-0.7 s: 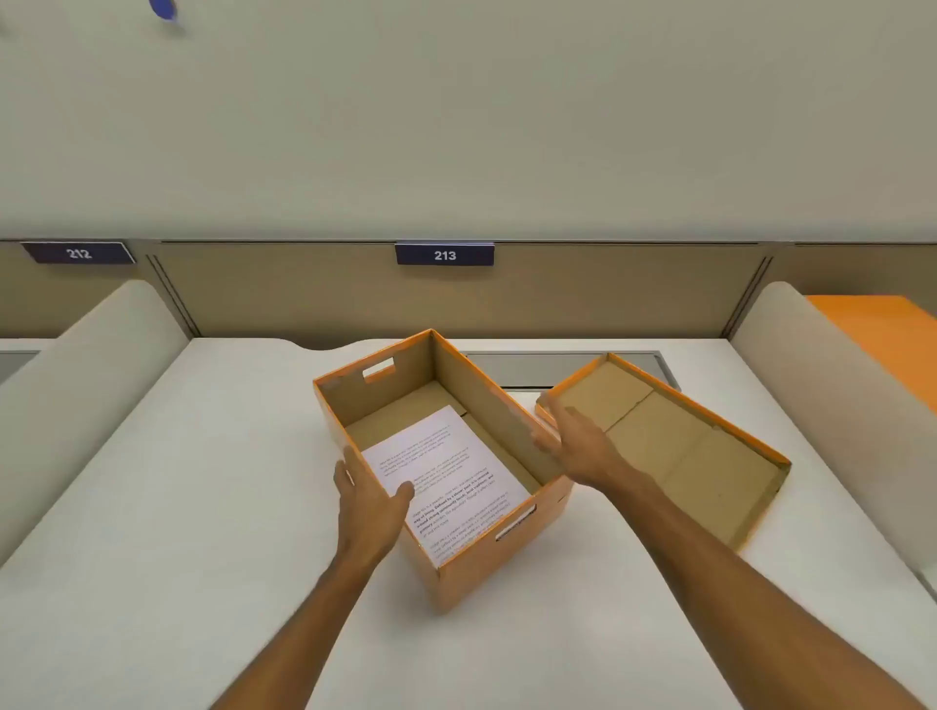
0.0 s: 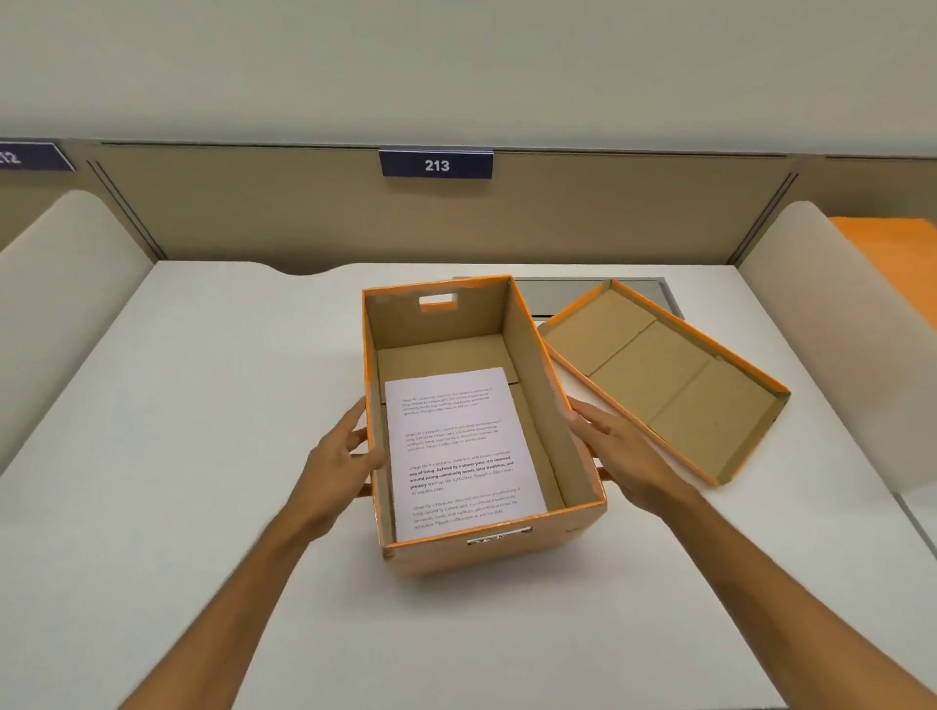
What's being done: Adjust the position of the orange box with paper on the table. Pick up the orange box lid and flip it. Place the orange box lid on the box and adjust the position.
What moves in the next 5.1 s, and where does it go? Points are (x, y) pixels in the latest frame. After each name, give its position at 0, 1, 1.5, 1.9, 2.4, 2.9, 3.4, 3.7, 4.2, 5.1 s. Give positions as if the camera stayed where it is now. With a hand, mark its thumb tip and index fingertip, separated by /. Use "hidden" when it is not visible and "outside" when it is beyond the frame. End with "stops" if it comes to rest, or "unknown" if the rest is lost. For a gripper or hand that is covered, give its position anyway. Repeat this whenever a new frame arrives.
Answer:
orange cardboard box: (471, 422) (470, 464) stops
orange box lid: (663, 378) (663, 378) (663, 378) (663, 378) (674, 367) (720, 272) (720, 244) (650, 255) (524, 357) (478, 450)
left hand: (391, 444)/(371, 390) (395, 472)/(350, 431) (651, 419)/(644, 393) (682, 445)/(637, 444) (690, 433)/(679, 427) (746, 316)/(719, 324) (677, 303)/(631, 307) (611, 314)/(580, 308) (470, 418)/(426, 378) (382, 507)/(368, 476)
right hand: (564, 407)/(549, 394) (595, 481)/(587, 465) (697, 448)/(692, 432) (753, 453)/(735, 427) (745, 475)/(725, 439) (777, 362)/(794, 367) (835, 308)/(833, 287) (811, 314)/(764, 310) (643, 410)/(644, 396) (586, 519)/(586, 496)

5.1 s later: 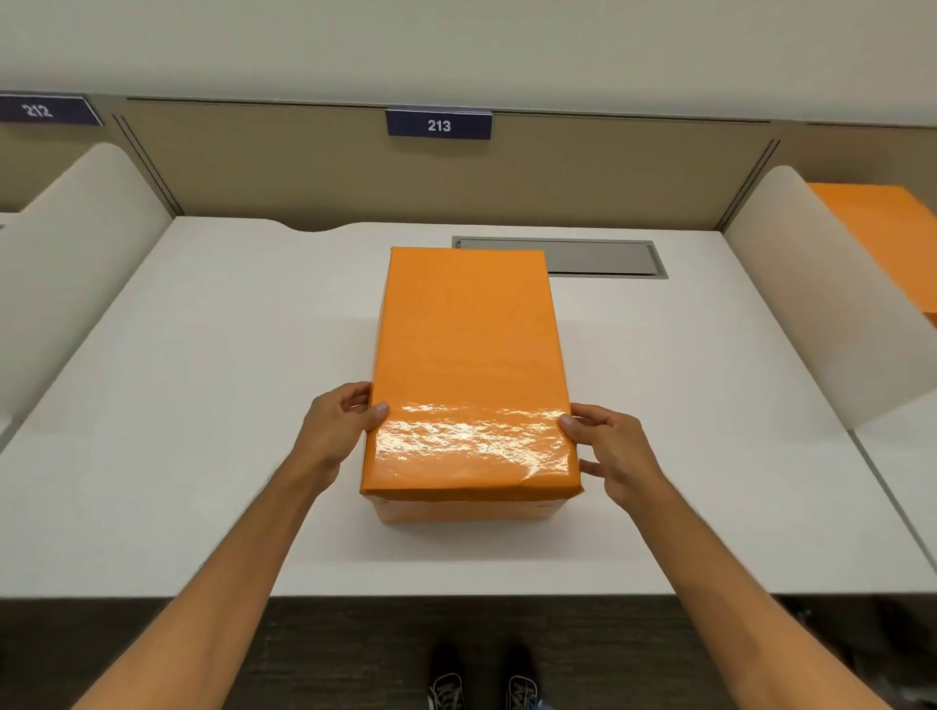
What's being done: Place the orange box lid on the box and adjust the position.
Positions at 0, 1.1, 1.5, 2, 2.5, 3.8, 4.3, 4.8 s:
orange cardboard box: (468, 508) (468, 508) (471, 481) (469, 481) (470, 490) (151, 323) (124, 291) (126, 295)
orange box lid: (470, 369) (468, 376) (468, 384) (468, 384) (467, 375) (229, 259) (195, 237) (192, 244)
left hand: (384, 405)/(372, 385) (389, 299)/(381, 305) (395, 290)/(386, 293) (397, 292)/(385, 289) (390, 366)/(388, 363) (129, 233)/(149, 245) (107, 222)/(126, 234) (108, 222)/(121, 232)
right hand: (561, 420)/(563, 407) (549, 296)/(561, 287) (539, 282)/(546, 275) (540, 281)/(547, 279) (548, 357)/(545, 356) (287, 230)/(299, 237) (243, 210)/(257, 220) (242, 215)/(262, 230)

